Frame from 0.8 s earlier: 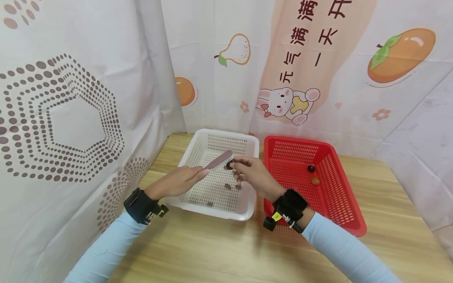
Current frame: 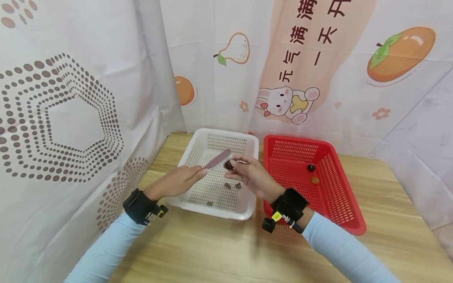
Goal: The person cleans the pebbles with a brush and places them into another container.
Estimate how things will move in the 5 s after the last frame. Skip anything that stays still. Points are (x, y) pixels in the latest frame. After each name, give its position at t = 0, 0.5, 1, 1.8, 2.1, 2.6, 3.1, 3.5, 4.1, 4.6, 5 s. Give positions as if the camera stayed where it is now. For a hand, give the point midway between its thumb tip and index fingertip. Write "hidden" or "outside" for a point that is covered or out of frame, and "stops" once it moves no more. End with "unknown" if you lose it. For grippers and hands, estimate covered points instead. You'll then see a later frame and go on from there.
dark reddish-brown pebble: (229, 165) (234, 163) (231, 165) (228, 166) (230, 165) (229, 166) (229, 165) (232, 164) (268, 159) (282, 160) (290, 161)
left hand: (206, 177) (206, 178) (206, 177) (208, 177) (209, 177) (208, 177) (208, 178) (206, 179) (202, 179) (198, 179) (197, 180)
right hand: (234, 162) (237, 158) (236, 161) (236, 161) (236, 161) (235, 161) (235, 159) (238, 158) (274, 154) (286, 157) (293, 162)

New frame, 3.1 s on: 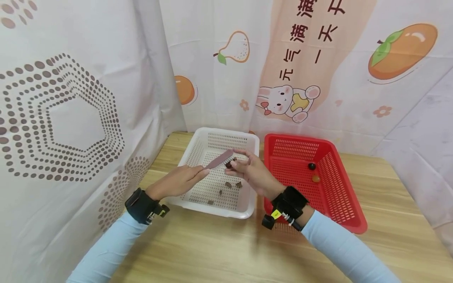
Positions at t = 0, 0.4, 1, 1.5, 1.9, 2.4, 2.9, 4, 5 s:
mauve cleaning brush: (219, 160) (220, 160) (216, 161) (212, 160) stops
dark reddish-brown pebble: (229, 164) (232, 163) (269, 158) (282, 159) (290, 160) (297, 160) (299, 164) stops
left hand: (209, 176) (207, 177) (202, 178) (198, 178) stops
right hand: (235, 158) (239, 157) (274, 153) (286, 156) (293, 160) (300, 162) (304, 164) (289, 149) (237, 146)

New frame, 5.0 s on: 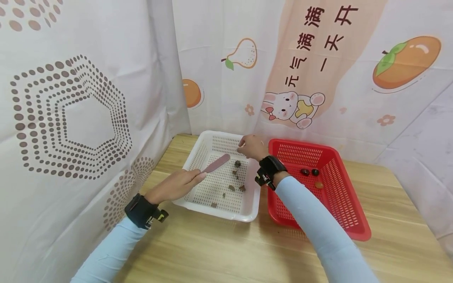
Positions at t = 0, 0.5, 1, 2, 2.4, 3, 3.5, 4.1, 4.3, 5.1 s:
dark blue-gray pebble: (237, 164) (237, 164) hidden hidden hidden (228, 158) (225, 160) (226, 162) (230, 160) (230, 160)
right hand: (242, 149) (241, 158) (243, 160) (240, 158) (237, 161) (234, 153) (230, 159) (231, 161) (233, 160) (235, 160)

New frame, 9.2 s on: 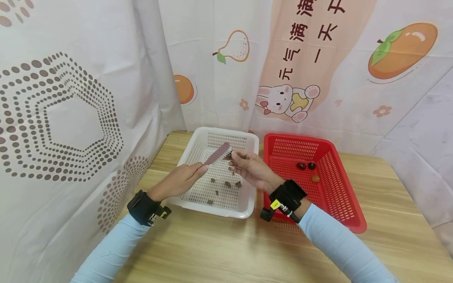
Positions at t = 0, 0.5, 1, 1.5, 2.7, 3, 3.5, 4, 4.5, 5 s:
mauve cleaning brush: (217, 154) (217, 154) (217, 155) (217, 155) (220, 159) (216, 156) (216, 156) (214, 158) (210, 159) (205, 157)
dark blue-gray pebble: (229, 156) (225, 160) (230, 156) (227, 159) (229, 162) (231, 154) (223, 161) (240, 152) (261, 151) (271, 150)
left hand: (206, 173) (207, 174) (206, 175) (207, 176) (208, 178) (206, 176) (206, 175) (203, 176) (200, 177) (195, 175)
right hand: (235, 156) (232, 156) (232, 156) (229, 158) (230, 161) (229, 158) (230, 158) (244, 152) (264, 152) (275, 152)

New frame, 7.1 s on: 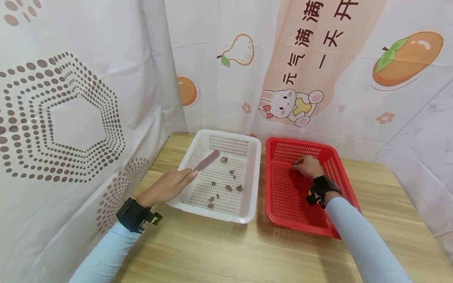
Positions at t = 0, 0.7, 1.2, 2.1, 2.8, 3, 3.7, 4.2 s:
right hand: (299, 167) (295, 169) (298, 165) (232, 143) (229, 157) (230, 159) (227, 163) (227, 162)

